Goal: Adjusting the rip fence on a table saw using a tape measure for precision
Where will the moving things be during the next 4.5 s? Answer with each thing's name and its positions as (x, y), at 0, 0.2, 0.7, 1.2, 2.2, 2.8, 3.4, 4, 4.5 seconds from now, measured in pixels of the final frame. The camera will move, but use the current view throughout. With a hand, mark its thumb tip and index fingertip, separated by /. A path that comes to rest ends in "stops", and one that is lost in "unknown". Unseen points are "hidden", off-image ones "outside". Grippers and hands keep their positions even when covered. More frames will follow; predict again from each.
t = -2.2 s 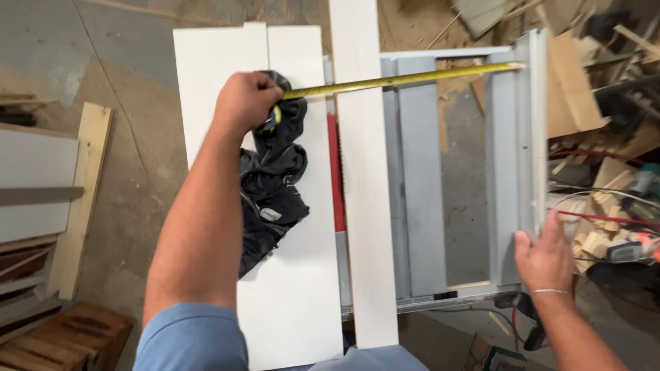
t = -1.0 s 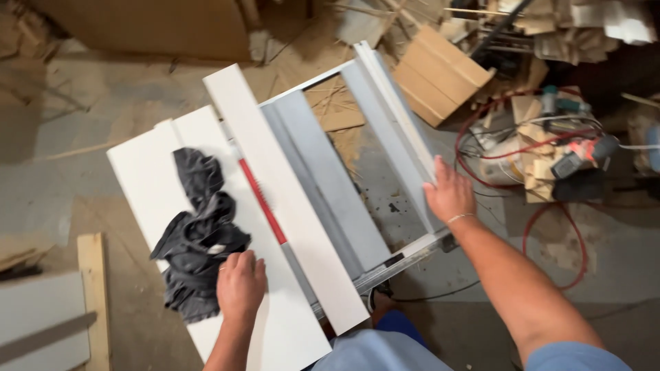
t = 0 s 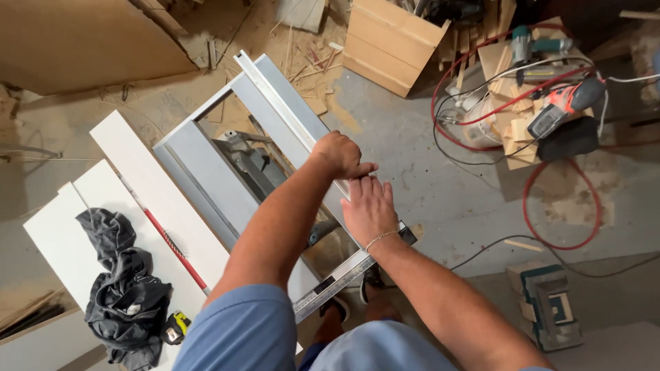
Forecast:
aluminum rip fence with black lever: (311, 144) (311, 144) (308, 142) (316, 146) (313, 148) (317, 152) (329, 143) (317, 151) (317, 151)
left hand: (372, 169)/(345, 170) (374, 170)/(348, 171) (381, 176)/(360, 168) (383, 186)/(363, 167) (380, 189)/(362, 168) (379, 189)/(368, 161) (383, 179)/(365, 162) (171, 346)/(146, 345) (184, 348)/(147, 342)
right hand: (342, 204)/(354, 181) (343, 205)/(356, 184) (343, 201)/(359, 191) (424, 247)/(415, 259) (438, 235)/(418, 257) (422, 225)/(396, 221) (419, 215)/(405, 223) (209, 262)/(211, 233) (178, 296)/(184, 245)

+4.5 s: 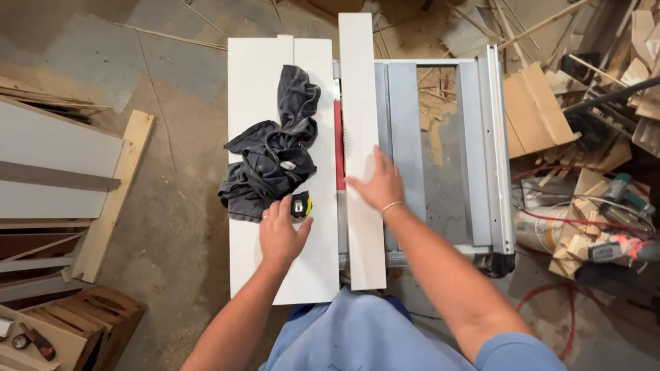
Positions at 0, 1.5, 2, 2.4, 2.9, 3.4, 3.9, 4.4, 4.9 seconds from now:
yellow and black tape measure: (300, 205) (331, 241) (311, 257) (313, 257) (322, 264) (352, 273) (320, 262) (304, 251) (310, 253)
left hand: (309, 222)/(289, 197) (335, 263)/(327, 229) (318, 279)/(306, 248) (318, 278)/(306, 248) (323, 284)/(321, 250) (361, 294)/(353, 259) (333, 273)/(336, 258) (320, 253)/(316, 254) (328, 252)/(324, 254)
right hand: (346, 179)/(376, 146) (347, 234)/(363, 208) (349, 224)/(376, 189) (346, 225)/(375, 189) (336, 244)/(345, 218) (361, 275)/(363, 256) (425, 256)/(430, 257) (465, 239)/(465, 241) (466, 238)/(464, 242)

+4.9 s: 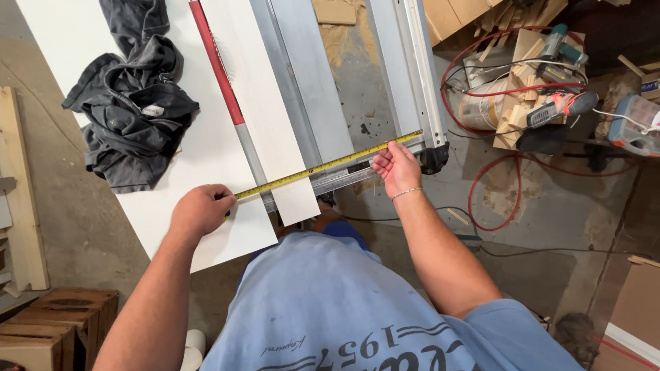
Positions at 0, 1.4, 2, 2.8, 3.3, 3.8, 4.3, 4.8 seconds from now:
yellow and black tape measure: (223, 206) (215, 204) (217, 204) (213, 204) (213, 203) (214, 203) (146, 185) (72, 34)
left hand: (233, 202)/(233, 205) (217, 199)/(219, 204) (214, 201)/(218, 206) (214, 199)/(217, 208) (212, 200)/(216, 209) (214, 198)/(216, 207) (155, 168)/(161, 169) (93, 16)/(93, 19)
right hand: (391, 142)/(390, 148) (398, 139)/(400, 145) (401, 140)/(401, 145) (394, 140)/(391, 146) (396, 139)/(391, 145) (396, 139)/(392, 145) (361, 113)/(360, 117) (302, 100)/(313, 74)

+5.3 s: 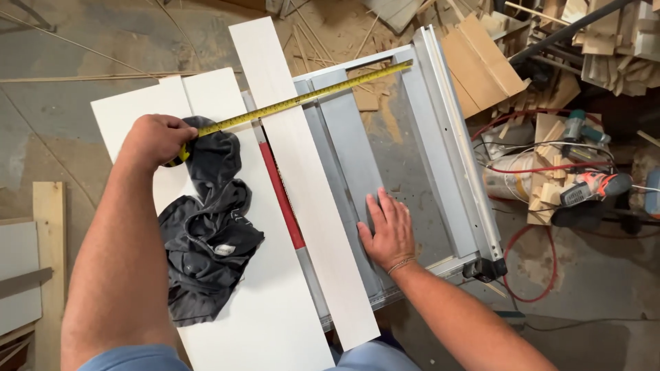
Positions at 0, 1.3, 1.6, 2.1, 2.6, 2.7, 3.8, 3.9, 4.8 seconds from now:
yellow and black tape measure: (176, 151) (195, 137) (200, 136) (199, 135) (198, 135) (199, 135) (199, 133) (199, 134) (193, 140)
left hand: (194, 135)/(192, 138) (209, 126)/(206, 132) (208, 129)/(208, 132) (202, 129)/(206, 134) (203, 124)/(204, 133) (202, 125)/(204, 134) (207, 124)/(206, 130) (206, 122)/(206, 127) (197, 126)/(200, 132)

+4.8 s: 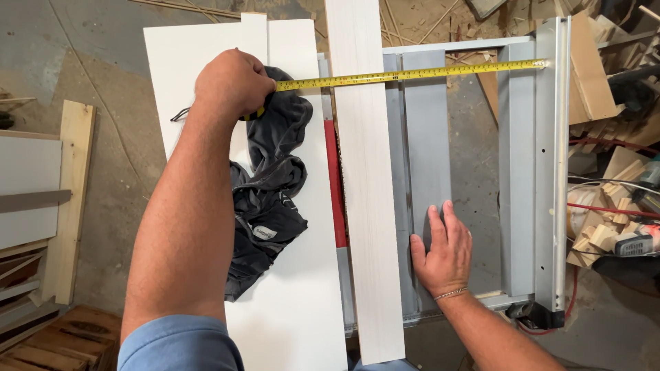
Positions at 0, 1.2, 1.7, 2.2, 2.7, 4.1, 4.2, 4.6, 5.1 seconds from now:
yellow and black tape measure: (254, 104) (251, 106) (251, 105) (250, 105) (251, 105) (251, 106) (250, 106) (250, 105) (242, 140)
left hand: (261, 89)/(263, 97) (263, 89)/(264, 97) (265, 87)/(265, 94) (265, 87)/(264, 94) (264, 87)/(262, 95) (262, 87)/(261, 95) (264, 88)/(264, 94) (266, 87)/(264, 95) (262, 114)/(251, 119)

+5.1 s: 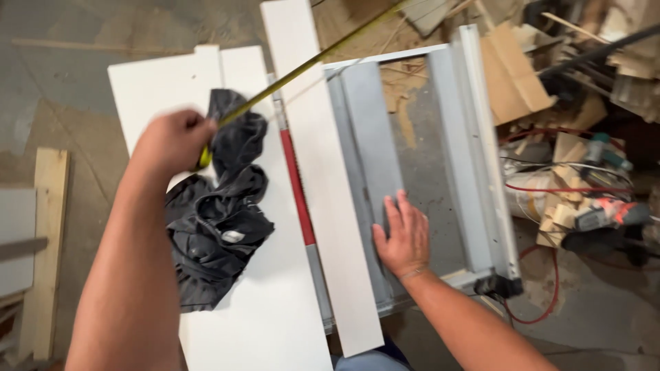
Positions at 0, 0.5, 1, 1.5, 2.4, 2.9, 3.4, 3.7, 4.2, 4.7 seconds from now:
yellow and black tape measure: (201, 154) (245, 293) (242, 282) (240, 273) stops
aluminum rip fence with black lever: (489, 153) (489, 153) (489, 153) (467, 159) (487, 165) (492, 167) (484, 163) (476, 162) (475, 161) (484, 163)
left hand: (215, 127)/(208, 135) (244, 260)/(243, 258) (297, 231)/(268, 219) (512, 235)/(456, 220) (536, 238)/(464, 226) (532, 239)/(459, 226) (516, 233)/(465, 222) (507, 240)/(457, 223) (508, 238)/(457, 222) (521, 238)/(456, 224)
right hand: (374, 226)/(387, 200) (376, 232)/(390, 206) (524, 306)/(554, 295) (489, 292)/(472, 279) (511, 302)/(490, 312) (519, 298)/(516, 322) (477, 148)/(496, 136) (467, 110)/(479, 103) (466, 108)/(478, 102) (466, 117)/(489, 99)

